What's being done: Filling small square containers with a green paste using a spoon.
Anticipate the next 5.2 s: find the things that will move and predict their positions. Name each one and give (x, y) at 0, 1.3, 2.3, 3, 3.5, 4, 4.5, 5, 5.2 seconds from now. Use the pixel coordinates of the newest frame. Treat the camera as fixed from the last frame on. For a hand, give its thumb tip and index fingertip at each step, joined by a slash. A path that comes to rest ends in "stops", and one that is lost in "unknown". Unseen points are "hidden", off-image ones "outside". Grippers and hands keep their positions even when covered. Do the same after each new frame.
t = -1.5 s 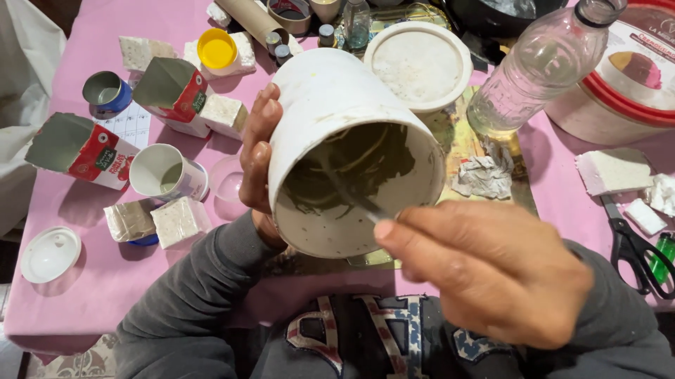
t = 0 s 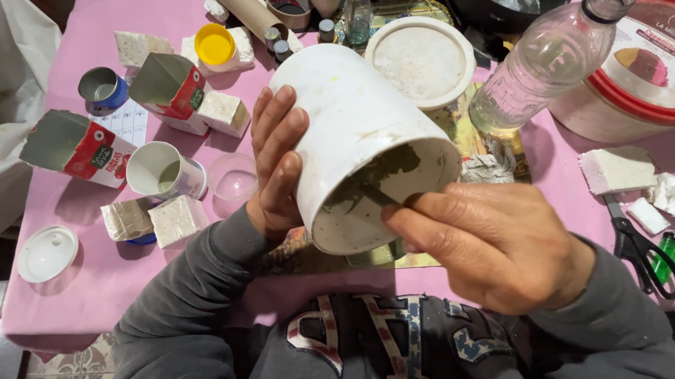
white plastic tub of green paste: (362, 151) (330, 109) (332, 97) (311, 93) (269, 115) (282, 121) (289, 120) stops
metal spoon: (382, 199) (411, 164) (416, 154) (488, 232) (404, 250) (389, 250) (383, 245) (388, 244) (403, 235)
left hand: (353, 177)/(293, 154) (334, 154)/(290, 134) (333, 129)/(298, 114) (342, 133)/(256, 71) (301, 141)/(192, 98) (306, 139)/(223, 98) (310, 144)/(222, 101) stops
right hand: (423, 225)/(402, 201) (462, 160)/(435, 158) (482, 148)/(455, 151) (636, 232)/(595, 234) (455, 268)/(436, 251) (432, 271)/(408, 254) (424, 268)/(402, 252) (429, 263)/(415, 251) (451, 241)/(446, 235)

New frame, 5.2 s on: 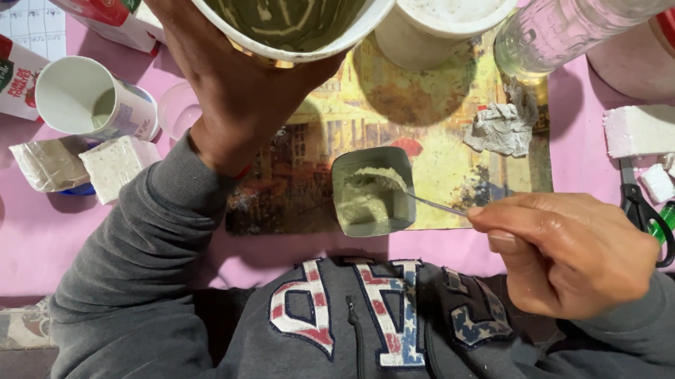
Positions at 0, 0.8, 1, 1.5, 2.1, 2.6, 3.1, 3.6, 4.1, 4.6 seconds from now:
white plastic tub of green paste: (292, 25) (299, 24) (301, 25) (301, 23) (308, 18) (318, 18) (315, 11) (370, 41) (407, 86) (412, 84)
metal spoon: (427, 201) (394, 209) (397, 211) (394, 209) (507, 170) (403, 199) (513, 172) (550, 132) (413, 156) (447, 147)
left hand: (314, 66)/outside (316, 66)/outside (316, 67)/outside (319, 67)/outside (324, 65)/outside (333, 62)/outside (326, 60)/outside (359, 77)/(269, 12) (380, 126)/(332, 60) (373, 114)/(343, 58)
right hand: (487, 214)/(484, 208) (433, 238)/(420, 223) (433, 239)/(419, 226) (431, 234)/(422, 223) (602, 135)/(566, 156) (438, 211)/(434, 206) (624, 159)/(592, 163) (644, 179)/(622, 161) (454, 201)/(444, 175) (506, 187)/(485, 169)

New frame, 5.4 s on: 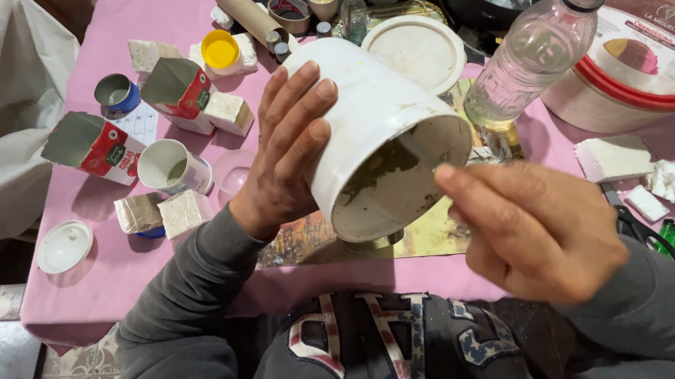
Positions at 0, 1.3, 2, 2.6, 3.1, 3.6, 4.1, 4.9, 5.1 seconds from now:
white plastic tub of green paste: (378, 140) (379, 147) (377, 141) (346, 125) (348, 121) (342, 117) (336, 115) (346, 123) (343, 119)
metal spoon: (422, 155) (430, 191) (419, 185) (446, 166) (412, 180) (431, 188) (459, 168) (441, 157) (422, 178)
left hand: (361, 164)/(322, 124) (340, 147)/(334, 134) (348, 149)/(348, 132) (344, 153)/(295, 125) (327, 148)/(325, 139) (320, 140)/(321, 141) (321, 141)/(320, 139) (329, 151)/(331, 140) (337, 149)/(327, 136)
right hand: (481, 191)/(450, 165) (485, 192)/(465, 186) (445, 186)/(440, 182) (503, 169)/(472, 161) (450, 182)/(432, 183) (477, 194)/(467, 188) (512, 179)/(502, 174) (467, 168)/(473, 162) (451, 181)/(451, 181)

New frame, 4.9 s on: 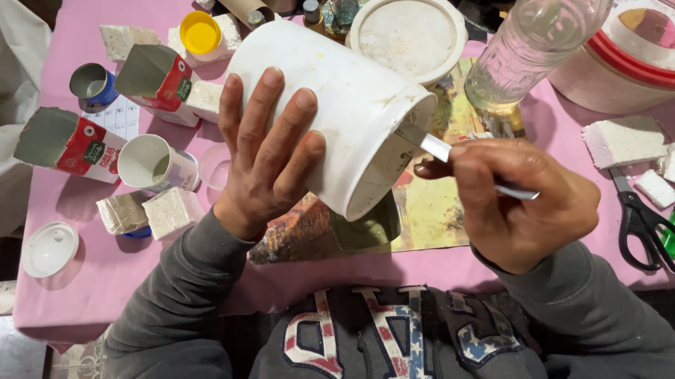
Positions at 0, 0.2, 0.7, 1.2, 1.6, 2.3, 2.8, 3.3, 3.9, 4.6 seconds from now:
white plastic tub of green paste: (335, 114) (333, 109) (340, 114) (340, 117) (347, 120) (352, 122) (348, 134) (353, 153) (311, 129) (309, 111)
metal spoon: (438, 148) (418, 170) (428, 149) (447, 146) (418, 159) (398, 154) (436, 145) (404, 176) (424, 169) (552, 129)
left hand: (320, 143)/(319, 134) (328, 141)/(315, 130) (321, 142)/(321, 125) (329, 138)/(313, 110) (333, 138)/(326, 101) (330, 143)/(330, 98) (323, 142)/(323, 113) (334, 164)/(335, 133) (329, 168)/(258, 113) (334, 168)/(280, 90)
right hand: (466, 159)/(472, 152) (449, 174)/(449, 172) (463, 158)/(459, 157) (482, 153)/(482, 146) (441, 161)/(446, 156) (417, 161)/(426, 156) (481, 140)/(477, 136) (424, 176)/(426, 169) (497, 158)/(473, 163) (662, 149)/(636, 161)

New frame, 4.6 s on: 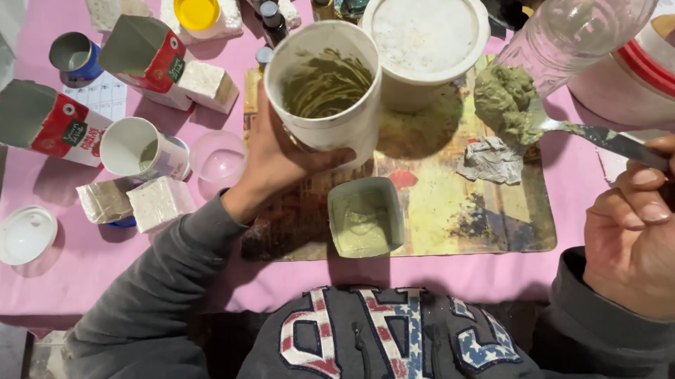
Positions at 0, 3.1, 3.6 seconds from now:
white plastic tub of green paste: (325, 93) (334, 106) (334, 106)
metal spoon: (575, 128) (564, 234) (496, 232)
left hand: (346, 155)/(294, 68) (364, 269)/(329, 194) (237, 246)/(231, 204)
right hand: outside/(661, 167) (665, 229)/(666, 225) (545, 263)/(535, 238)

